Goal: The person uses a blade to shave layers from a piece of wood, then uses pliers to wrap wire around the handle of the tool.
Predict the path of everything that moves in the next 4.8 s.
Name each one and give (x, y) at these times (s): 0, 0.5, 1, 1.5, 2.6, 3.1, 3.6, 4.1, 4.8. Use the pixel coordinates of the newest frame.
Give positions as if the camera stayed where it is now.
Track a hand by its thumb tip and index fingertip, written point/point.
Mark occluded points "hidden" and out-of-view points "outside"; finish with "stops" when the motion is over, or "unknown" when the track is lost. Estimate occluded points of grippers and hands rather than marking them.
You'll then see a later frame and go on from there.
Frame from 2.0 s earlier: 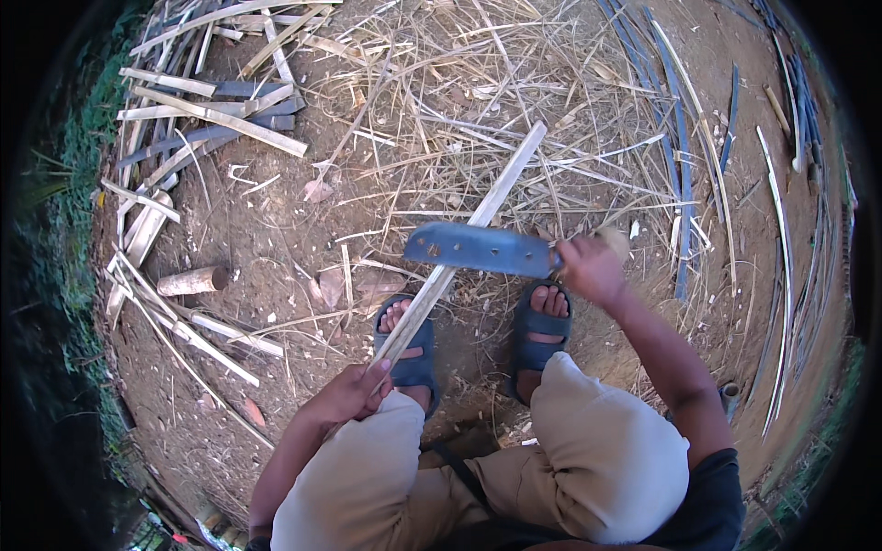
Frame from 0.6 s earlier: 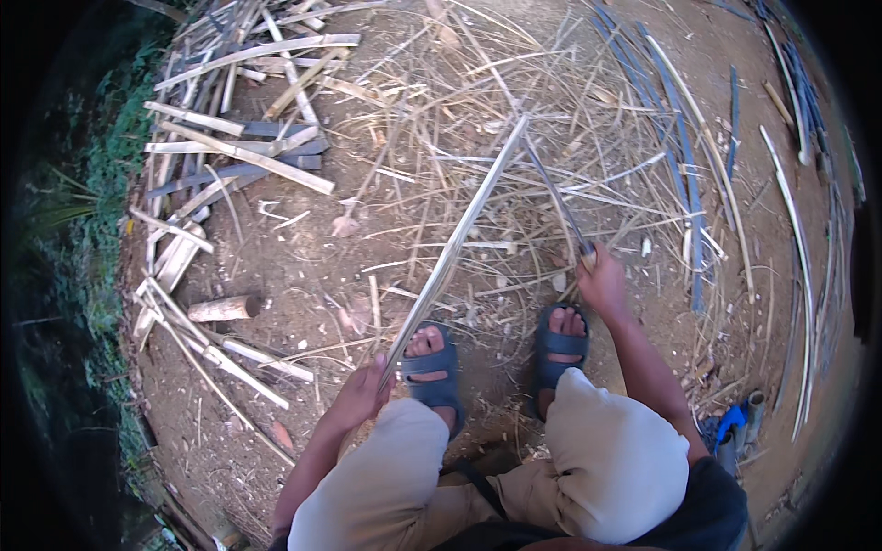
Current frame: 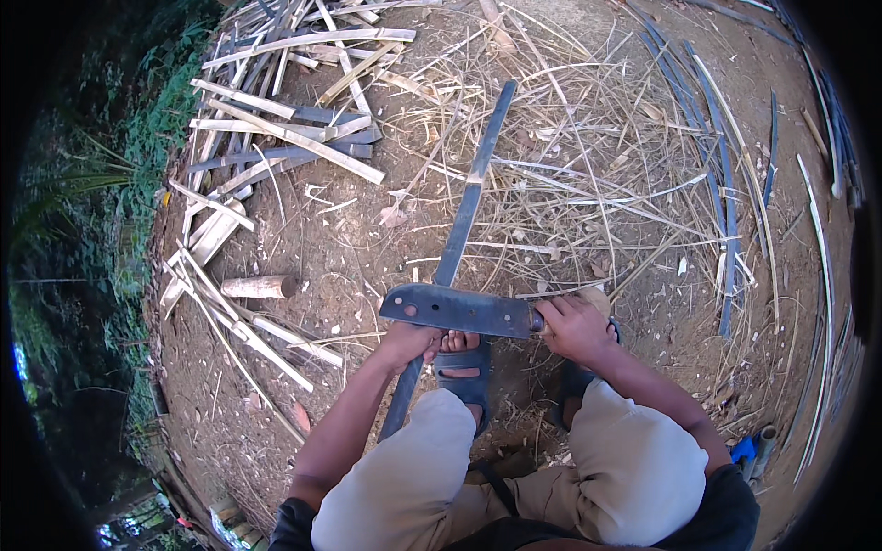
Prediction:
machete with wooden handle: (499, 317) (502, 287) (523, 240) (579, 163) (598, 269) (553, 270) (554, 268) (571, 286) (539, 306)
long bamboo strip with dark skin: (449, 262) (457, 259) (460, 276) (460, 272) (685, 161) (707, 234) stops
left hand: (446, 316)/(442, 322) (450, 355)/(433, 356) (444, 379)/(429, 377) (420, 400)/(409, 392) (683, 138)/(651, 135) (553, 272)/(538, 282) (574, 312)/(565, 312) (559, 311)/(562, 310) (530, 266)/(523, 274)
right hand: (547, 325)/(543, 305) (555, 284)/(552, 270) (569, 250)/(566, 239) (598, 199)/(603, 190) (671, 255)/(678, 244) (657, 290)/(675, 270) (577, 346)/(594, 309) (548, 360)/(574, 321) (646, 445)/(665, 447)

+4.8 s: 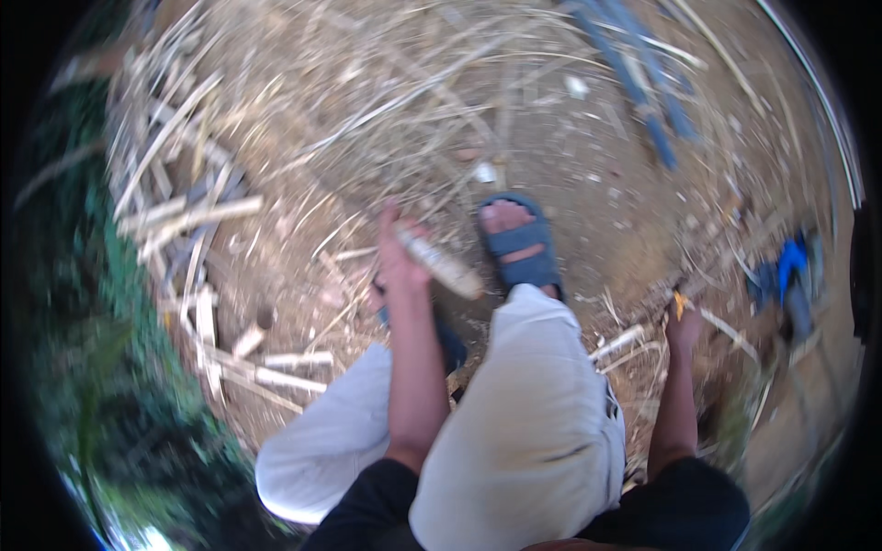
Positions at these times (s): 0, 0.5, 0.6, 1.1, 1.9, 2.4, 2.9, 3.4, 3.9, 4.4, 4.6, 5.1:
machete with wooden handle: (402, 234) (381, 207) (368, 210) (347, 190) (335, 192) (344, 201) (351, 200) (362, 196) (346, 211) (319, 224) (314, 225) (295, 236)
yellow and black pliers: (678, 300) (688, 302) (685, 297) (492, 258) (460, 250) (429, 199) (429, 199) (429, 199) (429, 199) (503, 183) (501, 180) (536, 208)
left hand: (384, 199)/(392, 207) (402, 190)/(411, 202) (397, 190)/(407, 203) (380, 168)/(389, 181) (373, 167)/(376, 179) (379, 182)/(382, 193) (387, 184)/(388, 196) (398, 181)/(402, 193) (382, 191)/(380, 200) (351, 203)/(351, 216) (347, 204)/(346, 216) (326, 214)/(327, 219)
right hand: (671, 293)/(695, 286) (675, 308)/(697, 302) (670, 303)/(687, 297) (530, 284)/(534, 265) (499, 277)/(515, 257) (449, 248)/(444, 218) (447, 254)/(433, 239) (459, 261)/(441, 241) (459, 246)/(449, 214) (526, 194)/(531, 175) (527, 192)/(530, 175) (578, 217)/(535, 185)

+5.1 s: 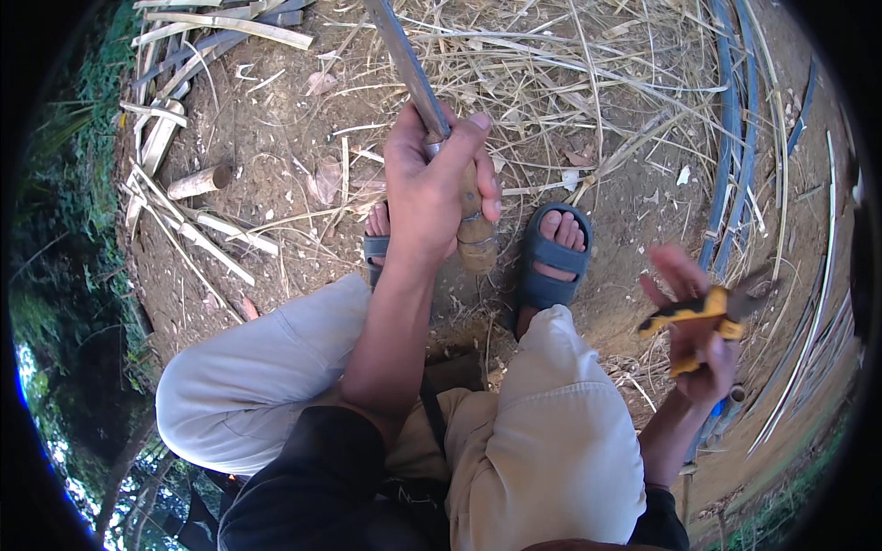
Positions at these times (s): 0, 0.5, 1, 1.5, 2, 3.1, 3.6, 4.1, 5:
machete with wooden handle: (430, 113) (467, 107) (462, 109) (470, 110) (501, 110) (491, 108) (486, 106) (515, 103) (461, 104)
yellow and black pliers: (710, 314) (568, 288) (559, 285) (559, 281) (559, 282) (550, 293) (549, 287) (567, 262) (561, 274)
left hand: (476, 117)/(463, 120) (522, 115)/(489, 109) (516, 116)/(483, 109) (523, 118)/(490, 109) (549, 145)/(516, 119) (539, 127)/(500, 116) (533, 121)/(498, 116) (539, 127)/(504, 116) (514, 113)/(487, 125)
right hand: (705, 329)/(689, 275) (567, 310)/(559, 307) (558, 305)/(550, 316) (555, 303)/(563, 300) (553, 313)/(567, 278) (542, 326)/(542, 271) (538, 317)/(546, 288) (592, 266)/(591, 229) (591, 307)/(581, 242)

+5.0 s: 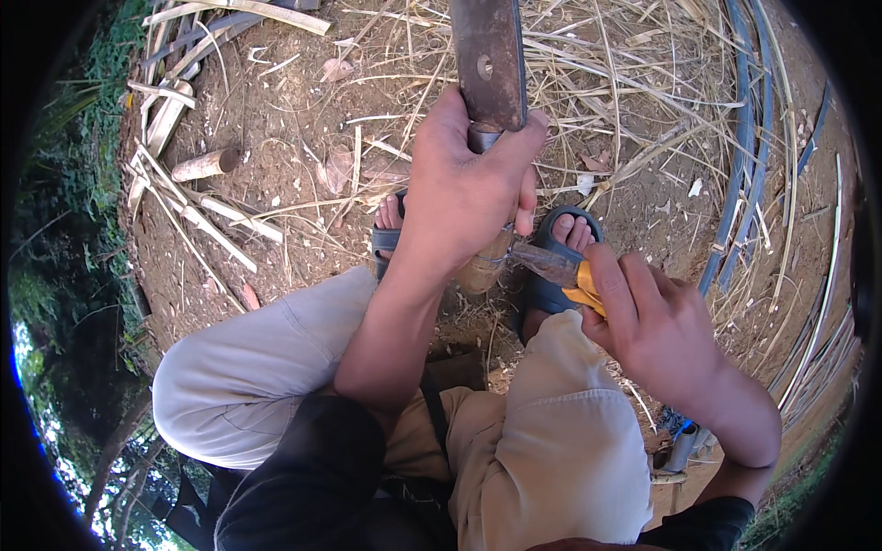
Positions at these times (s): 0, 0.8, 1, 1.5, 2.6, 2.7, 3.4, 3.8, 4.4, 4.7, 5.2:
machete with wooden handle: (492, 99) (470, 91) (468, 77) (454, 65) (469, 70) (472, 73) (501, 95) (514, 109) (489, 102) (498, 103) (494, 116)
yellow and black pliers: (582, 281) (624, 285) (593, 291) (567, 291) (562, 286) (563, 287) (579, 301) (585, 302) (580, 284) (579, 302) (583, 314)
left hand: (547, 114)/(517, 123) (513, 98)/(503, 119) (510, 84)/(508, 109) (499, 74)/(504, 107) (509, 87)/(506, 116) (512, 88)/(507, 113) (540, 119)/(519, 126) (556, 136)/(532, 134) (537, 117)/(514, 120) (544, 120)/(517, 120) (544, 136)/(518, 123)
right hand: (604, 314)/(600, 250) (609, 307)/(592, 270) (602, 310)/(589, 290) (577, 312)/(577, 304) (557, 318)/(567, 302) (557, 318)/(570, 302) (576, 341)/(564, 308) (548, 325)/(581, 338) (577, 295)/(591, 273) (545, 314)/(546, 331) (563, 285)/(533, 327)

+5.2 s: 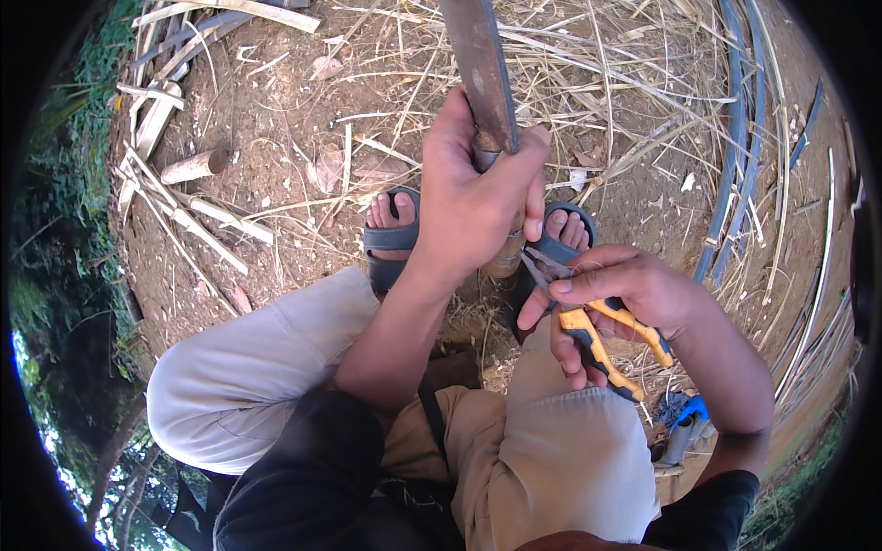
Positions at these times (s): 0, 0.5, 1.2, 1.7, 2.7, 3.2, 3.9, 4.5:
machete with wooden handle: (491, 113) (425, 128) (330, 161) (280, 217) (459, 94) (495, 79) (481, 95) (487, 106)
yellow and black pliers: (582, 311) (591, 322) (595, 326) (590, 328) (599, 292) (609, 294) (599, 319) (599, 330)
left hand: (541, 133)/(515, 120) (533, 166)/(487, 127) (480, 180)/(471, 151) (462, 209)/(451, 170) (511, 93)/(510, 87) (553, 92)/(536, 92) (545, 108)/(525, 89) (552, 120)/(530, 94)
right hand: (561, 283)/(531, 325) (611, 317)/(567, 307) (626, 312)/(569, 326) (592, 349)/(571, 372) (625, 298)/(626, 246) (626, 316)/(631, 256) (614, 361)/(561, 334) (602, 297)/(530, 361)

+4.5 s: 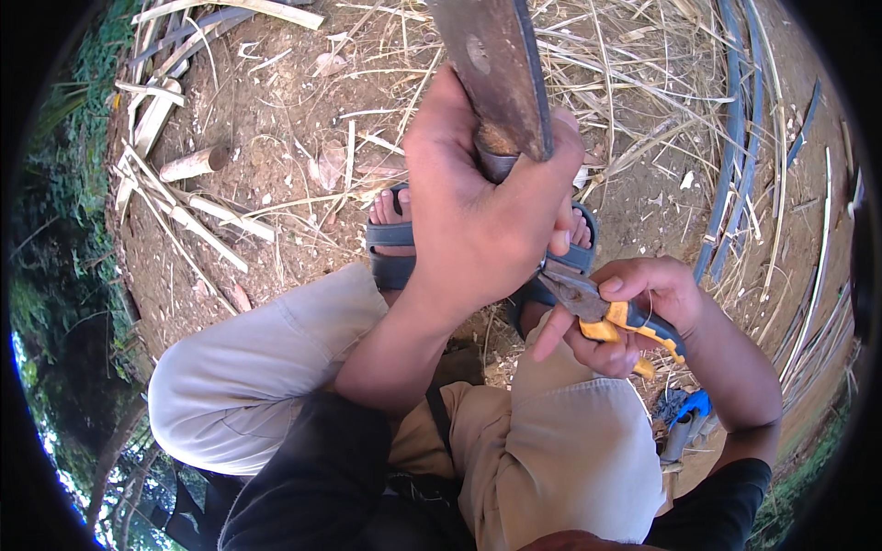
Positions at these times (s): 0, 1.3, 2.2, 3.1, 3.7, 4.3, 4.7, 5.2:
machete with wooden handle: (503, 99) (515, 70) (475, 32) (572, 25) (487, 5) (498, 23) (530, 31) (547, 43)
yellow and black pliers: (606, 320) (601, 281) (622, 289) (622, 264) (576, 270) (623, 280) (623, 261) (625, 233)
left hand: (565, 114)/(543, 89) (564, 91)/(551, 99) (517, 42)/(518, 75) (641, 160)/(601, 121) (526, 98)/(543, 108) (552, 149)/(542, 113) (542, 133)/(554, 129) (542, 120)/(567, 143)
right hand: (609, 287)/(539, 352) (601, 298)/(616, 264) (580, 278)/(593, 263) (536, 261)/(607, 241) (573, 295)/(571, 240) (618, 308)/(595, 321) (612, 296)/(621, 269) (613, 258)/(628, 227)

